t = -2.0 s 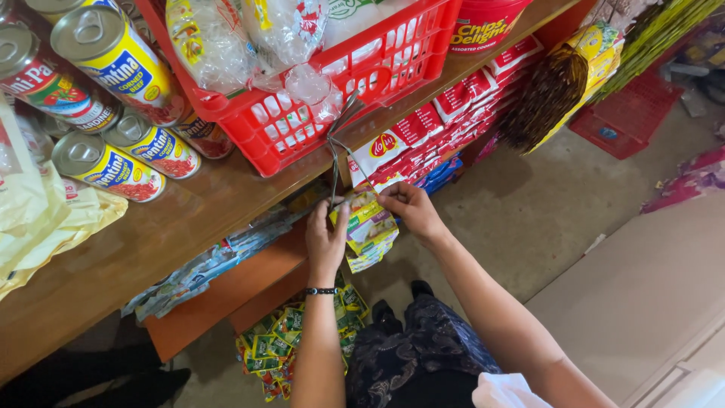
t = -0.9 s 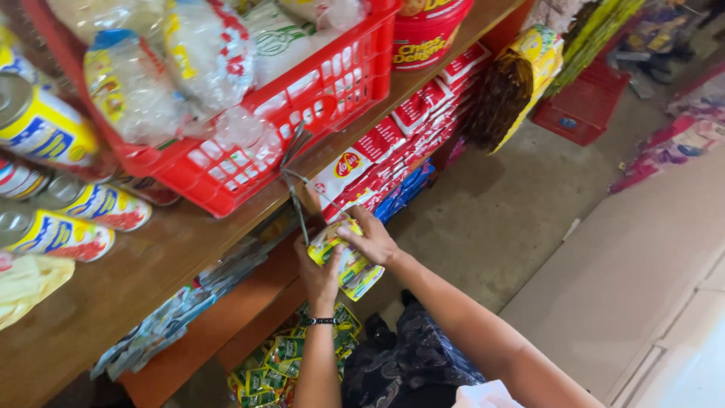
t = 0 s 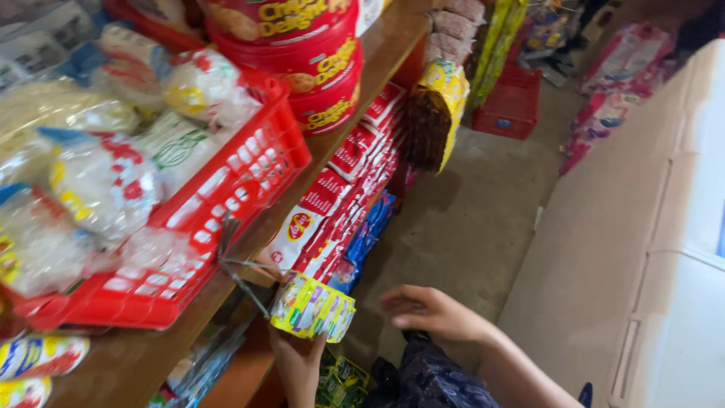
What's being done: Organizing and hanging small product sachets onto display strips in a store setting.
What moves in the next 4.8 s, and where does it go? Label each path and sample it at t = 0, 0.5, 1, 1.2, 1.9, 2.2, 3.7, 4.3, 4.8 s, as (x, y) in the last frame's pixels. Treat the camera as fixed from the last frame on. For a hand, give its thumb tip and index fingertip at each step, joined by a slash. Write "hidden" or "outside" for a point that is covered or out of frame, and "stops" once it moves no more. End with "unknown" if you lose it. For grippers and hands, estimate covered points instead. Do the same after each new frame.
bundle of yellow seasoning sachets: (312, 308) hidden hidden hidden hidden hidden (336, 297) stops
tied bundle of cardboard spice sachet strips: hidden outside outside outside outside outside (664, 300) (548, 287) (518, 320)
right hand: (397, 324)/(382, 301) outside outside outside outside outside outside (698, 229)/(671, 226) (568, 228)/(548, 225)

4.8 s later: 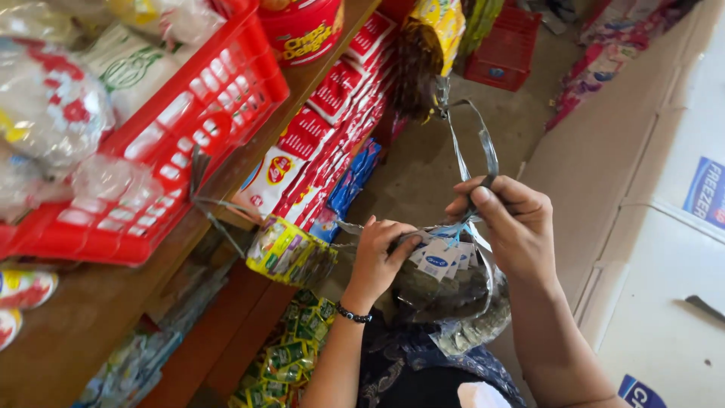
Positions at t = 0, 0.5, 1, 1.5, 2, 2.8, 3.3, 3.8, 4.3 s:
tied bundle of cardboard spice sachet strips: (447, 281) (439, 268) (442, 287) (448, 329) (448, 339) (367, 325) (398, 342) (390, 334) (390, 330)
left hand: (418, 239)/(416, 235) (406, 241)/(399, 235) (421, 260)/(405, 241) (447, 273)/(437, 265) (434, 304)/(428, 297) (336, 343)/(342, 337) (336, 346)/(341, 337) (321, 354)/(330, 349) (326, 348)/(336, 347)
right hand: (480, 191)/(463, 187) (463, 177)/(449, 175) (442, 214)/(428, 211) (428, 247)/(417, 240) (453, 271)/(445, 265) (405, 251)/(373, 240) (385, 318)/(361, 309) (364, 293)/(352, 289) (367, 290)/(355, 284)

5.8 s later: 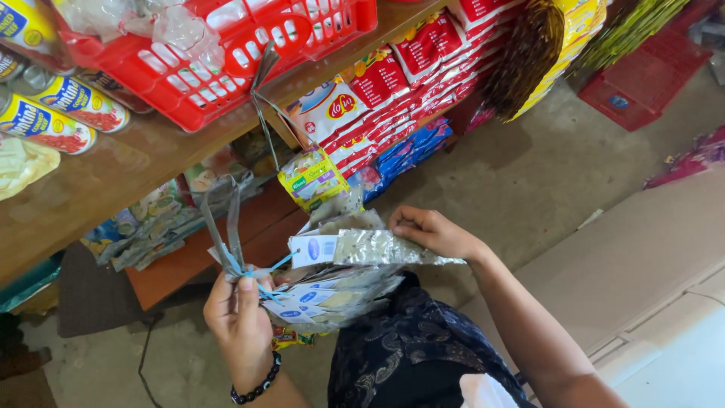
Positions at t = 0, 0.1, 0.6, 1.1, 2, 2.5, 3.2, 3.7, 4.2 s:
tied bundle of cardboard spice sachet strips: (343, 275) (342, 276) (342, 278) (344, 271) (381, 273) (383, 288) (389, 286) (398, 281) (357, 256)
left hand: (251, 280)/(255, 270) (247, 279)/(251, 271) (249, 278)/(253, 273) (262, 276)/(267, 269) (346, 258)/(355, 251) (352, 255)/(358, 247) (376, 277)/(377, 275) (393, 283)/(391, 276) (344, 307)/(341, 293)
right hand: (396, 233)/(393, 231) (398, 247)/(388, 235) (412, 265)/(401, 268) (411, 246)/(399, 244) (410, 239)/(394, 217) (377, 247)/(367, 243) (399, 208)/(393, 202) (405, 249)/(398, 225) (331, 296)/(318, 276)

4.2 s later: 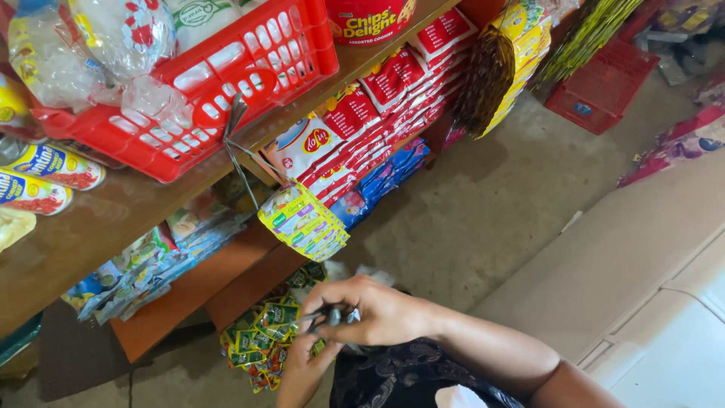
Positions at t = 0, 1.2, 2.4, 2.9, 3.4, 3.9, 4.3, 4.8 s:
tied bundle of cardboard spice sachet strips: (346, 289) (267, 342) (266, 264) (264, 259) (263, 259) (226, 262) (256, 253) (284, 251)
left hand: (339, 340)/(334, 326) (228, 331)/(228, 316) (211, 165)/(206, 164) (215, 155)/(207, 156) (226, 155)/(213, 145) (247, 186)/(235, 186) (282, 235)/(229, 222) (283, 240)/(251, 233)
right hand: (322, 335)/(307, 317) (241, 324)/(240, 305) (226, 144)/(238, 134) (232, 140)/(239, 129) (236, 139)/(233, 122) (232, 143)/(225, 124) (231, 147)/(231, 127) (230, 145)/(226, 122)

